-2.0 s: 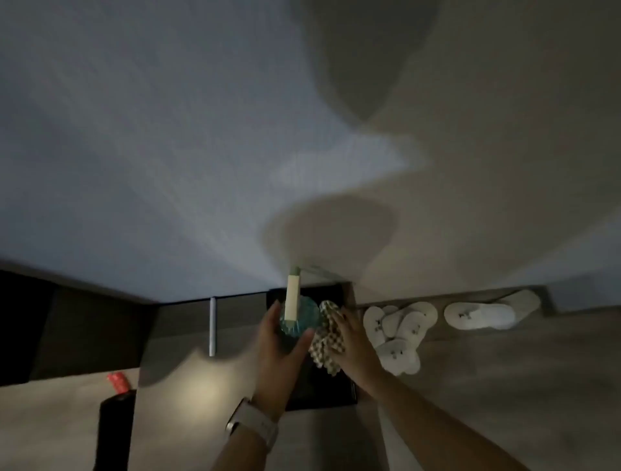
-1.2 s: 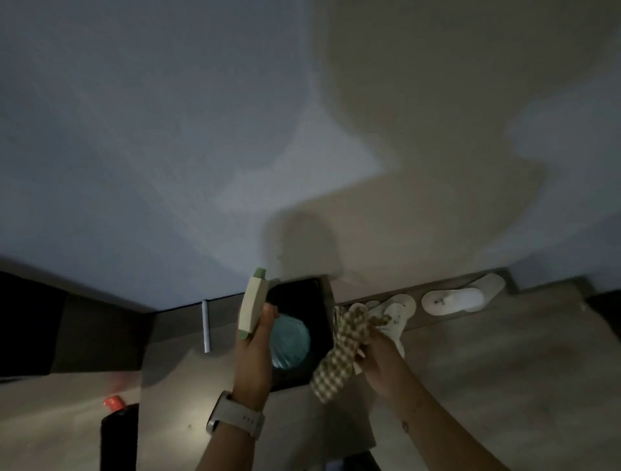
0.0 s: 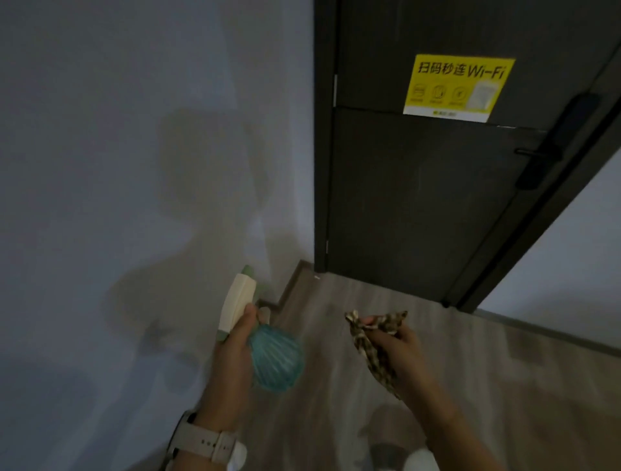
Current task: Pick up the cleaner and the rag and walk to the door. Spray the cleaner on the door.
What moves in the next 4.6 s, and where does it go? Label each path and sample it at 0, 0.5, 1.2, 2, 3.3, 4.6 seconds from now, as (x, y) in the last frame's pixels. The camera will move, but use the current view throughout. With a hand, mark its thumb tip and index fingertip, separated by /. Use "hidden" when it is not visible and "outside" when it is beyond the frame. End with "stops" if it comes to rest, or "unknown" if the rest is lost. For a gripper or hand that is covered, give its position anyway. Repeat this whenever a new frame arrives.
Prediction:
teal spray bottle: (267, 345) (334, 168) (375, 14) outside outside outside
checkered rag: (375, 350) (375, 201) (400, 73) outside outside outside
left hand: (258, 304)/(263, 316) (331, 134)/(331, 147) outside outside outside outside
right hand: (365, 331)/(360, 329) (368, 184)/(365, 188) (392, 47)/(386, 56) outside outside outside

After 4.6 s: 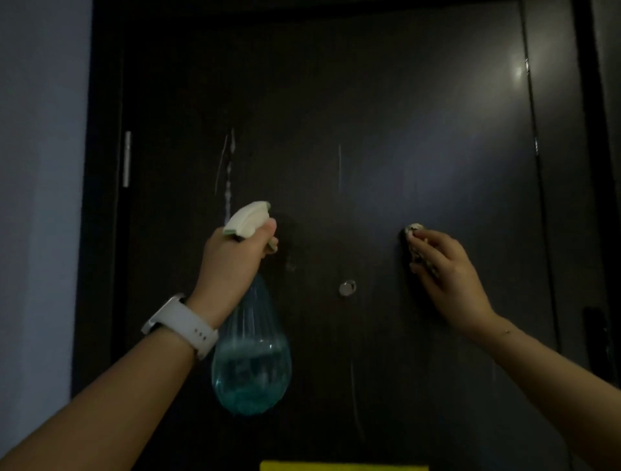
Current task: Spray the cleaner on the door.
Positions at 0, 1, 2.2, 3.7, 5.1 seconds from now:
teal spray bottle: (252, 330) (320, 407) (458, 251) outside outside
checkered rag: (419, 248) (433, 269) (568, 238) (457, 444) outside
left hand: (271, 219)/(271, 219) (339, 290)/(339, 292) (477, 153)/(483, 163) outside outside
right hand: (416, 268)/(412, 234) (418, 278)/(410, 249) (557, 260)/(567, 224) (454, 460)/(446, 423) outside

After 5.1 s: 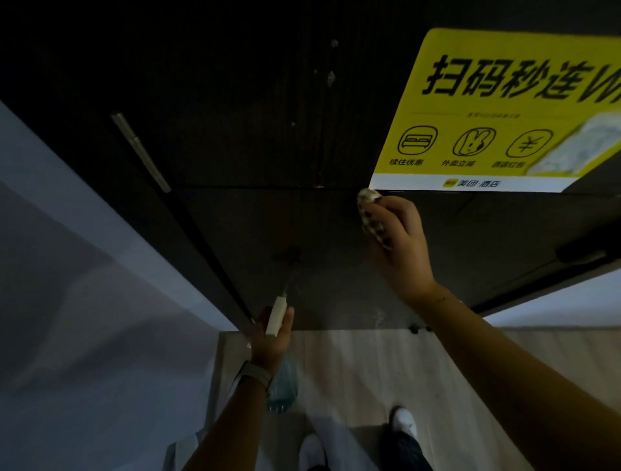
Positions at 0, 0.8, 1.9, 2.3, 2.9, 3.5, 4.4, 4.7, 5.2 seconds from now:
teal spray bottle: (282, 374) (398, 352) (481, 334) (503, 341) (508, 355) (405, 401) (236, 372) (234, 357) (233, 357)
checkered rag: (374, 218) (518, 194) outside outside outside (455, 295) (269, 368) (274, 368) (281, 364)
left hand: (292, 312)/(289, 326) (409, 287)/(404, 299) (490, 277)/(485, 268) (517, 293)/(506, 292) (520, 303)/(499, 289) (398, 362)/(384, 364) (234, 370)/(230, 373) (232, 360)/(229, 364) (232, 360)/(230, 361)
right hand: (371, 238)/(370, 202) (513, 202)/(519, 174) outside outside outside (449, 299)/(444, 281) (266, 358)/(266, 353) (273, 363)/(272, 359) (279, 354)/(278, 350)

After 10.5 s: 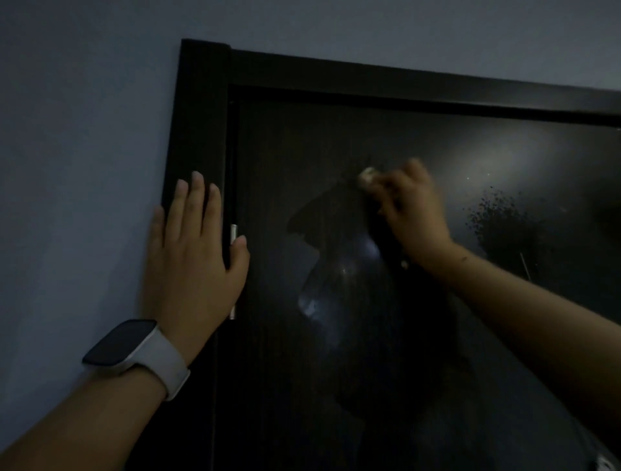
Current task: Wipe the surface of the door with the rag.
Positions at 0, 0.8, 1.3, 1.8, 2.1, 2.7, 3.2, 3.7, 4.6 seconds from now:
checkered rag: (369, 179) (319, 126) (416, 122) (238, 106) (233, 188) (242, 182) (251, 298) (252, 461) (378, 383)
left hand: (238, 236)/(206, 186) (235, 238)/(206, 192) (235, 240)/(208, 195) (225, 229)/(210, 194) (219, 230)/(210, 193) (217, 232)/(208, 191) (215, 347)/(201, 294) (215, 386)/(200, 329) outside/(240, 405)
right hand: (374, 184)/(376, 187) (326, 133)/(326, 125) (424, 124)/(423, 127) (246, 105)/(241, 96) (239, 190)/(237, 185) (254, 186)/(246, 170) (257, 306)/(254, 290) outside/(249, 452) (394, 392)/(381, 379)

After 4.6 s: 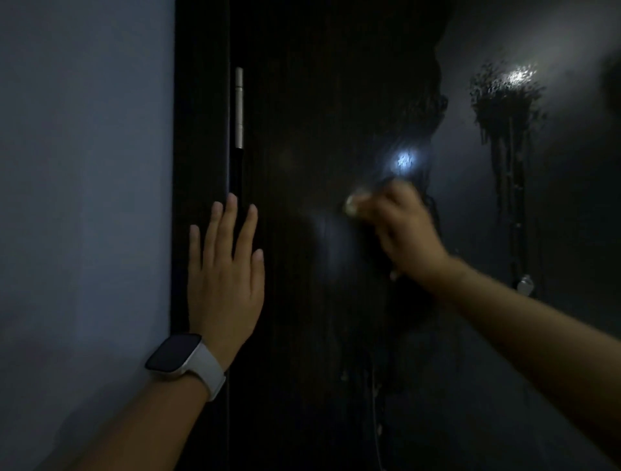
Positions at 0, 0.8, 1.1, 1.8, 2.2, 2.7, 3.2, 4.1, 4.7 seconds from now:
checkered rag: (355, 204) (336, 119) (349, 115) (392, 169) (401, 330) (441, 274) (417, 321) (371, 457) outside
left hand: (257, 250)/(248, 207) (310, 216)/(292, 179) (311, 216)/(293, 178) (313, 218)/(294, 182) (348, 309)/(337, 262) (350, 335)/(335, 285) (339, 400)/(327, 341) (333, 398)/(323, 341) (332, 422)/(324, 368)
right hand: (365, 205)/(359, 207) (342, 122)/(339, 118) (358, 115)/(353, 113) (401, 170)/(393, 171) (419, 337)/(397, 322) (453, 285)/(444, 270) (431, 335)/(422, 313) outside/(372, 442) outside/(378, 463)

